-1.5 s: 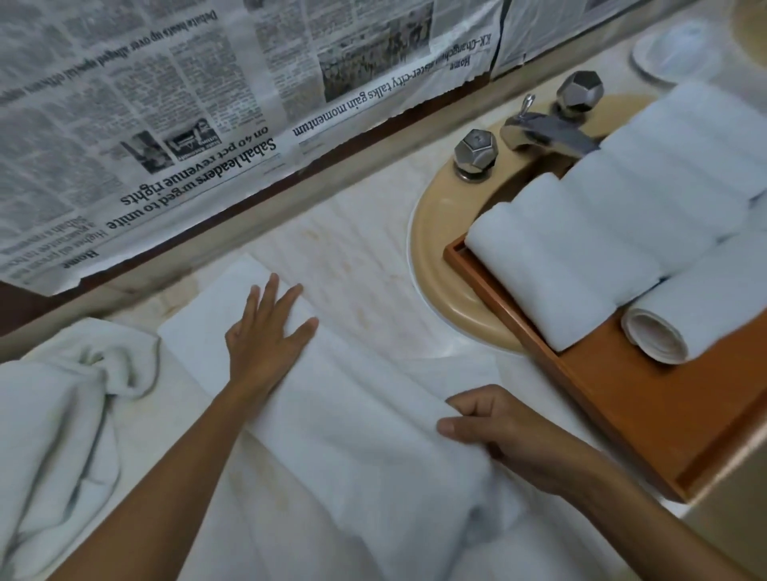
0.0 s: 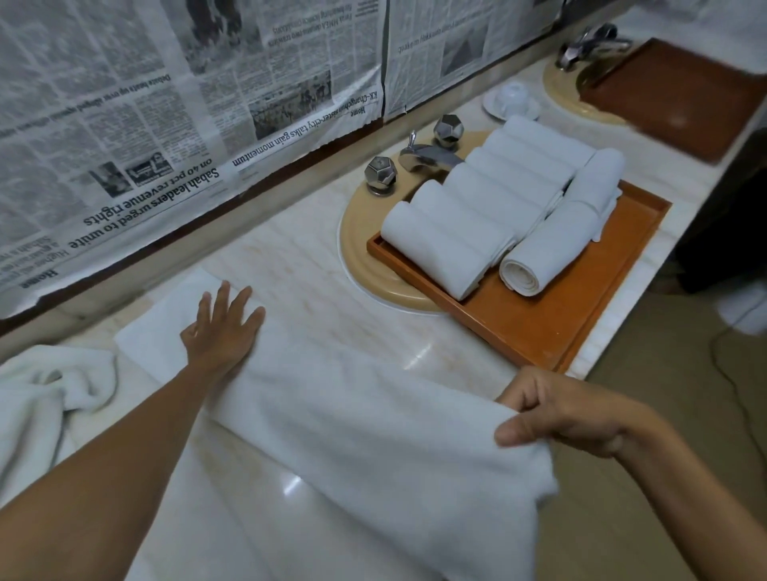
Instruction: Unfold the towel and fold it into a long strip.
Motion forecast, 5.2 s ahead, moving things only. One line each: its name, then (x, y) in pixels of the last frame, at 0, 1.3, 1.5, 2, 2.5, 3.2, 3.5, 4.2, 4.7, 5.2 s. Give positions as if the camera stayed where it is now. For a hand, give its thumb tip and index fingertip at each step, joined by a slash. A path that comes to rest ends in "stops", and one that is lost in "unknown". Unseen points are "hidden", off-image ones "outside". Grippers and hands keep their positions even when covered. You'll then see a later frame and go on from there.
white towel: (348, 419) (328, 406) (329, 408) (327, 416) (322, 405) (319, 422) (314, 434) (277, 388) (287, 390) (271, 380)
left hand: (258, 309)/(248, 288) (290, 319)/(277, 299) (296, 317)/(276, 295) (341, 363)/(323, 332) (323, 340)/(308, 312) (406, 457)/(387, 412) (293, 414)/(273, 379) (249, 380)/(222, 354) (240, 360)/(212, 338) (226, 344)/(199, 326)
right hand: (490, 445)/(496, 458) (443, 434)/(475, 448) (458, 431)/(488, 438) (426, 478)/(431, 467) (449, 443)/(472, 448) (411, 408)/(412, 399) (352, 400)/(356, 379) (221, 315)/(228, 279) (222, 306)/(226, 272) (272, 340)/(277, 303)

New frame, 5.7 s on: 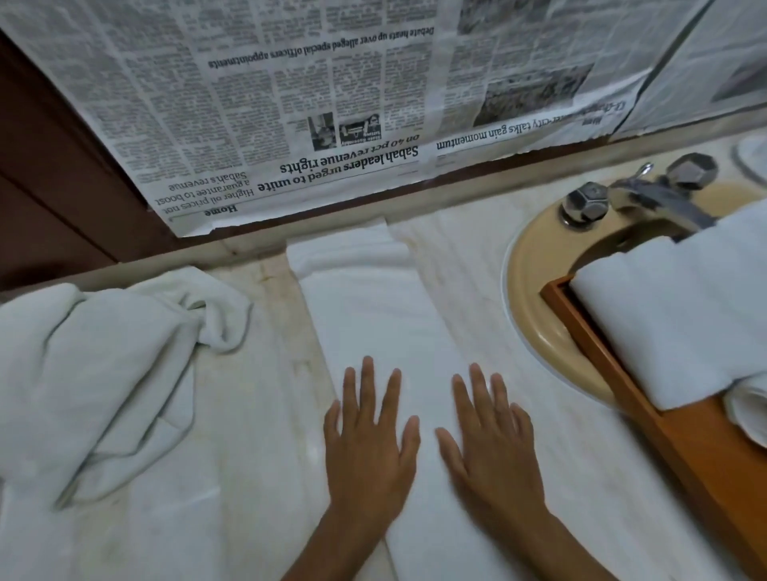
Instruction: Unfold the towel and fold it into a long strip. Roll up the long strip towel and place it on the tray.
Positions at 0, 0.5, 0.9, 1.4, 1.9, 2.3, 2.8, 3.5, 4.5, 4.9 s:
white towel: (407, 401) (409, 410) (409, 414) (415, 418) (429, 442) (449, 458) (459, 468) (457, 474) (460, 482) (457, 487)
left hand: (411, 419)/(394, 374) (399, 355)/(376, 318) (418, 483)/(397, 428) (431, 577)/(413, 508) outside outside outside outside outside outside
right hand: (443, 422)/(459, 380) (424, 382)/(440, 336) (462, 479)/(475, 422) (502, 567)/(515, 501) outside outside outside outside outside outside

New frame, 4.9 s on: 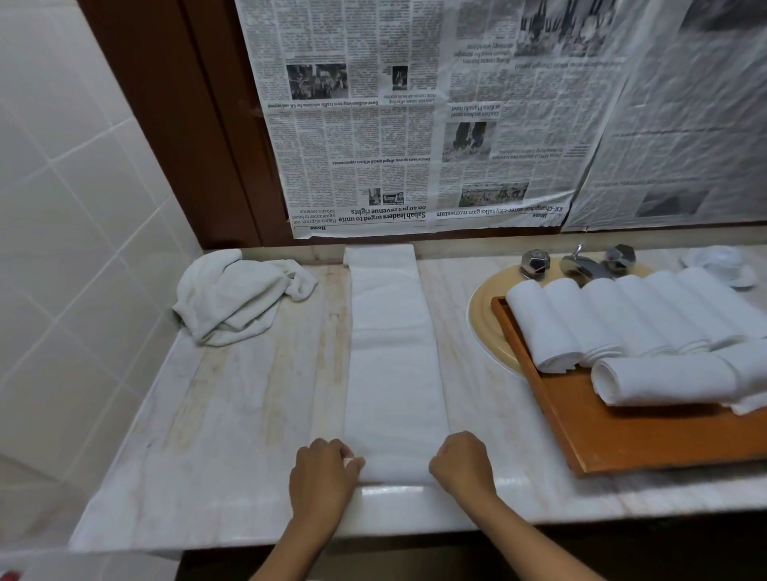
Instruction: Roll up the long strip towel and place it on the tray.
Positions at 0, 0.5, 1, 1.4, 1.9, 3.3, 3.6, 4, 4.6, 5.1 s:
white towel: (393, 359) (391, 367) (389, 372) (388, 373) (383, 375) (379, 380) (379, 378) (378, 395) (378, 390) (379, 402)
left hand: (359, 447)/(351, 449) (356, 485)/(357, 465) (352, 448)/(349, 445) (355, 476)/(356, 456) (345, 442)/(341, 434) (354, 473)/(358, 446) (357, 468)/(356, 445) (346, 447)/(352, 441) (357, 479)/(357, 442) (358, 450)/(362, 438)
right hand: (443, 459)/(446, 464) (447, 496)/(430, 475) (437, 448)/(437, 441) (440, 485)/(428, 467) (424, 444)/(426, 439) (422, 473)/(417, 453) (421, 472)/(409, 444) (413, 453)/(409, 439) (407, 475)/(404, 443) (406, 439)/(404, 444)

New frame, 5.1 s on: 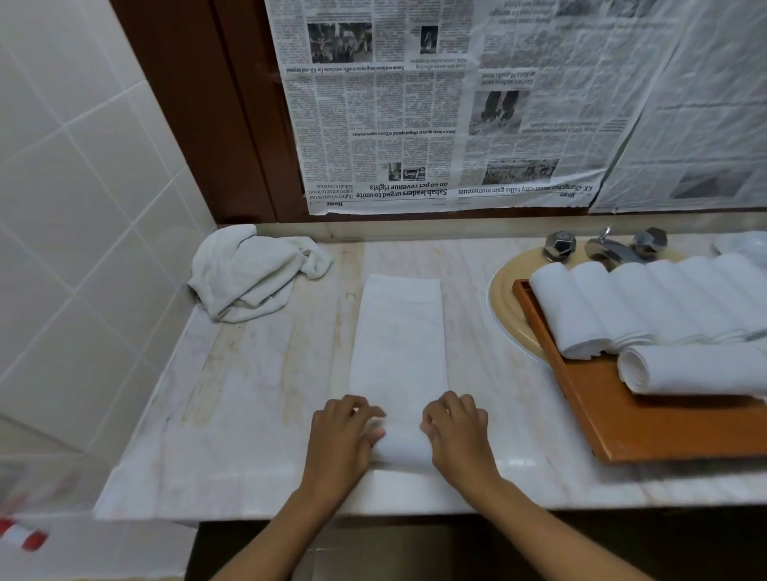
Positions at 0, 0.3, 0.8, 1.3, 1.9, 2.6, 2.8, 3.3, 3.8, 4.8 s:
white towel: (400, 383) (402, 388) (400, 403) (401, 405) (397, 400) (399, 419) (400, 416) (399, 422) (403, 414) (415, 404)
left hand: (380, 430)/(383, 418) (383, 464)/(379, 427) (388, 447)/(384, 425) (377, 445)/(381, 432) (395, 451)/(376, 421) (378, 468)/(373, 428) (387, 461)/(376, 408) (394, 437)/(386, 410) (384, 456)/(383, 412) (394, 420)/(394, 368)
right hand: (428, 421)/(426, 426) (421, 476)/(430, 433) (419, 459)/(428, 422) (424, 442)/(425, 437) (409, 439)/(417, 408) (414, 468)/(423, 437) (410, 482)/(422, 424) (411, 432)/(422, 406) (415, 452)/(425, 410) (406, 432)/(440, 401)

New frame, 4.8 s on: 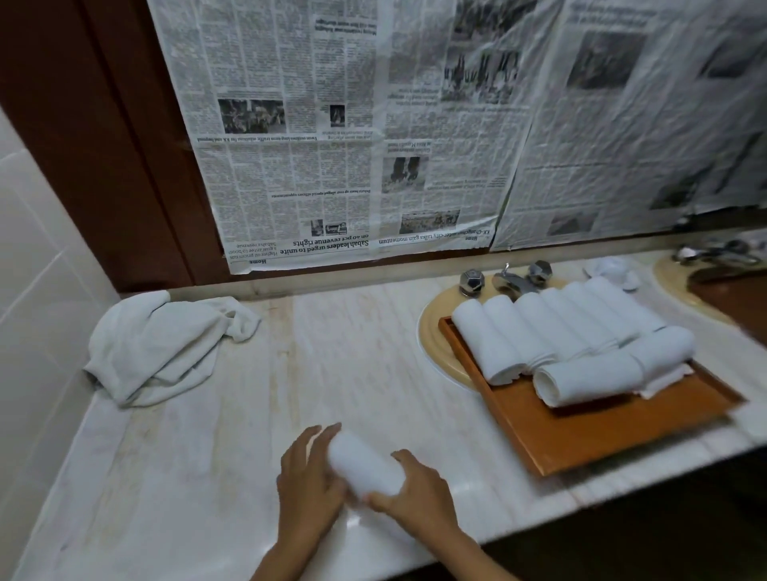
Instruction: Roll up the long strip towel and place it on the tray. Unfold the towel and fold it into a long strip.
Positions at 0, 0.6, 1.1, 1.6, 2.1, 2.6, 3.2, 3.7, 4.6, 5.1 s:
white towel: (366, 467) (490, 452) (708, 421) (743, 364) (731, 354) (672, 349) hidden hidden hidden hidden
white towel: (162, 344) (162, 344) (162, 344) (162, 344) (162, 344) (162, 344) (162, 344) (165, 337) (289, 366) (346, 359)
left hand: (345, 485)/(339, 427) (516, 479)/(474, 440) (679, 438)/(658, 431) (698, 382)/(680, 382) (690, 403)/(675, 397) (428, 379)/(429, 374) (166, 378)/(129, 358) (170, 371)/(162, 380) (329, 371)/(277, 335) (320, 385)/(325, 357)
right hand: (359, 495)/(388, 453) (500, 443)/(502, 454) (692, 385)/(678, 393) (739, 361)/(751, 369) (709, 369)/(748, 370) (477, 353)/(478, 346) (273, 379)/(267, 372) (260, 361)/(254, 357) (304, 317)/(309, 338) (367, 295)/(354, 305)

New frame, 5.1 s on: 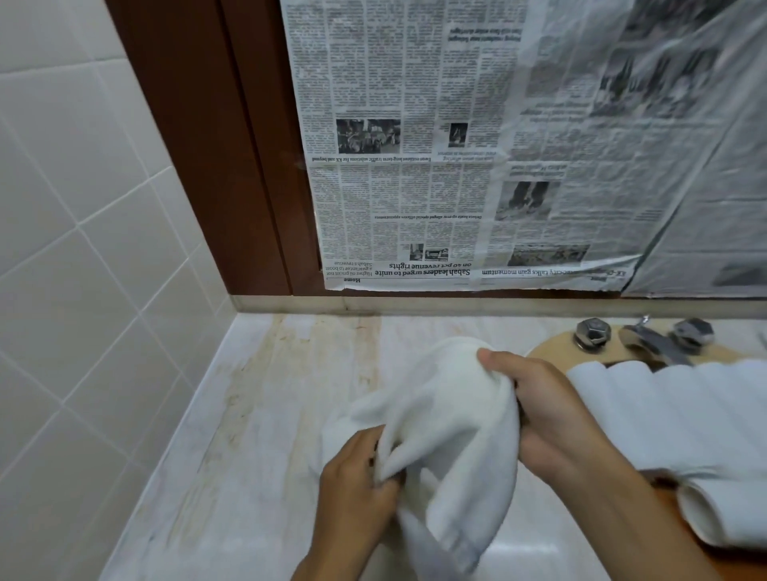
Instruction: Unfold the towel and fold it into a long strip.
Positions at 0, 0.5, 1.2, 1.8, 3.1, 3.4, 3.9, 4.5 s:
white towel: (437, 443) (400, 472) (445, 494) (378, 497) (401, 435) (399, 457) (395, 452) (396, 449)
left hand: (402, 460)/(412, 428) (376, 384)/(402, 408) (482, 495)/(437, 398) (266, 494)/(292, 473) (402, 512)/(402, 506) (409, 543)/(415, 528) (251, 516)/(242, 515) (296, 499)/(284, 498)
right hand: (471, 362)/(453, 370) (453, 394)/(460, 370) (446, 399)/(430, 403) (420, 425)/(446, 434) (512, 503)/(527, 466) (441, 491)/(447, 474) (355, 428)/(362, 424) (304, 420)/(306, 390)

